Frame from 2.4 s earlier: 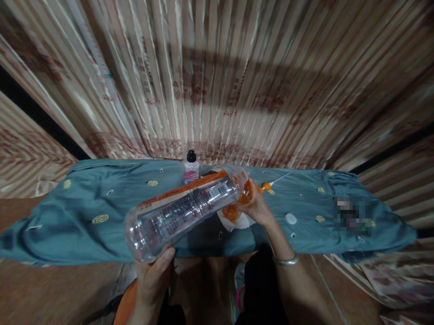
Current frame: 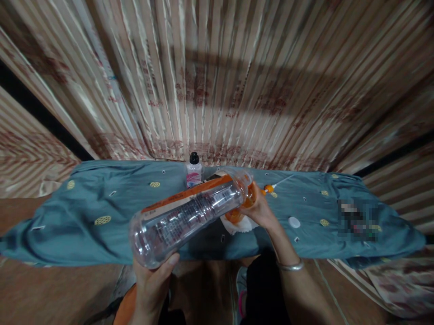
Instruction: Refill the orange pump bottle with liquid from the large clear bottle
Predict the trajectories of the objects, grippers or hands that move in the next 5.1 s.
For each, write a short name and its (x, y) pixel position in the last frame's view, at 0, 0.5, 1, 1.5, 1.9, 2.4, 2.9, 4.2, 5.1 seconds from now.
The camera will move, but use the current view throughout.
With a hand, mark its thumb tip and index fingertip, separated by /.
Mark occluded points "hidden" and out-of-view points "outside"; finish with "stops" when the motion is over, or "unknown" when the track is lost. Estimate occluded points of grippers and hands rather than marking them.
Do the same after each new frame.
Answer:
large clear plastic bottle: (190, 218) (193, 220) (191, 219) (193, 216) (198, 215) (206, 208) (203, 200) (185, 207) (188, 209)
orange pump bottle: (242, 207) (242, 207) (243, 206) (242, 204) (242, 202) (239, 200) stops
left hand: (170, 247)/(157, 227) (173, 247)/(148, 219) (172, 246)/(144, 218) (177, 245)/(148, 215) (187, 242)/(158, 214) (204, 243)/(182, 219) (202, 239)/(197, 218) (193, 226)/(174, 215) (237, 200)/(232, 191)
right hand: (231, 206)/(239, 180) (231, 207)/(238, 179) (230, 207)/(238, 180) (231, 206)/(239, 180) (231, 206)/(239, 180) (228, 206)/(237, 181) (230, 207)/(238, 182) (235, 206)/(240, 178) (270, 195)/(261, 174)

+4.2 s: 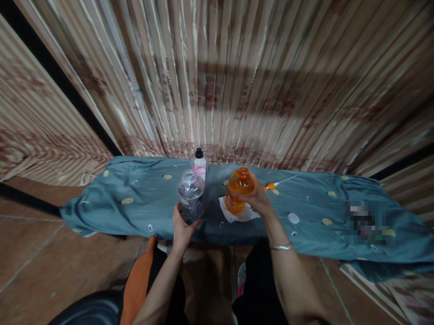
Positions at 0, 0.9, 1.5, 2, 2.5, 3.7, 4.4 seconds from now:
orange pump head with tube: (271, 186) (270, 186) (270, 186) outside (385, 167) (247, 171) (249, 173)
left hand: (197, 213)/(182, 203) (236, 192)/(233, 184) (245, 210)/(235, 187) (235, 191)/(233, 188) unknown
right hand: (231, 195)/(239, 172) (263, 187)/(259, 170) (271, 189)/(265, 184) (400, 189)/(421, 177) (358, 172)/(371, 177) (240, 182)/(243, 179) (240, 178)/(246, 171)

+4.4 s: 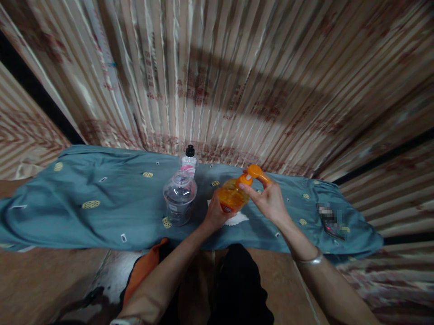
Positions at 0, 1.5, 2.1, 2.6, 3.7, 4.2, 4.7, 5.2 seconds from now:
right hand: (238, 182)/(241, 174) (234, 184)/(241, 170) (237, 185)/(237, 179) (237, 182)/(240, 171) (237, 186)/(237, 172) (238, 182)/(235, 179) (264, 204)/(262, 195) (237, 212)/(238, 205)

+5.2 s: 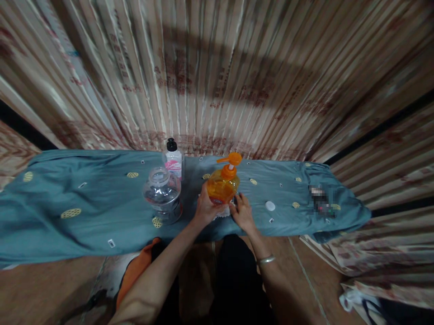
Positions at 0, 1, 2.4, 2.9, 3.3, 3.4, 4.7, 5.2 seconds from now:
orange pump head with tube: (231, 167) (236, 161) hidden (236, 158) (234, 161) (233, 162) (229, 160) (236, 166)
white tissue: (224, 210) (230, 185) (227, 178) (221, 182) (225, 188) (226, 190) (223, 199) (241, 192)
right hand: (230, 203)/(231, 196) (232, 182)/(241, 160) (218, 172)/(229, 165) (219, 162)/(227, 160) unknown

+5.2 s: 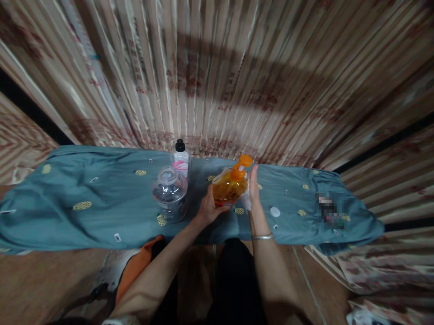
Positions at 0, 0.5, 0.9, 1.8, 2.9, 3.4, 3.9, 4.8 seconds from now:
orange pump bottle: (229, 187) (230, 187) (228, 185) (228, 175) (266, 169) (274, 168) (277, 169) (275, 172)
orange pump head with tube: (241, 168) (243, 167) (238, 164) (238, 153) (286, 145) (293, 146) (298, 150) (297, 152)
white tissue: (246, 194) (238, 213) (233, 215) hidden (232, 207) (232, 208) (233, 208) (226, 220)
right hand: (256, 164)/(231, 170) (248, 196)/(233, 198) (229, 207)/(237, 195) (209, 179)/(241, 166) (254, 167)/(275, 161) (264, 166)/(283, 161) (267, 171)/(288, 162) (266, 211)/(265, 206)

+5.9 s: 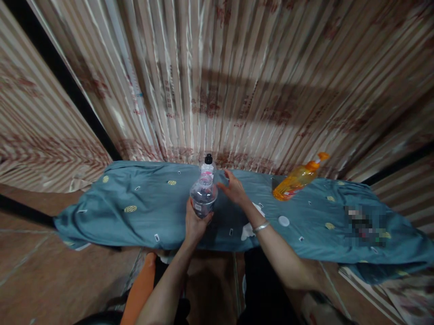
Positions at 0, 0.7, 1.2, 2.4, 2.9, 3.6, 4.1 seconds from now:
small pink-labelled bottle with black cap: (207, 170) (230, 182) (240, 217) (243, 207) stops
left hand: (211, 211)/(196, 195) (210, 217)/(187, 196) (242, 236)/(227, 206) (246, 219)/(237, 202) stops
right hand: (215, 183)/(220, 169) (227, 168)/(232, 170) (244, 206)/(243, 199) (247, 196)/(251, 196) (246, 199)/(245, 189) (240, 196)/(247, 189) (243, 197)/(248, 191)

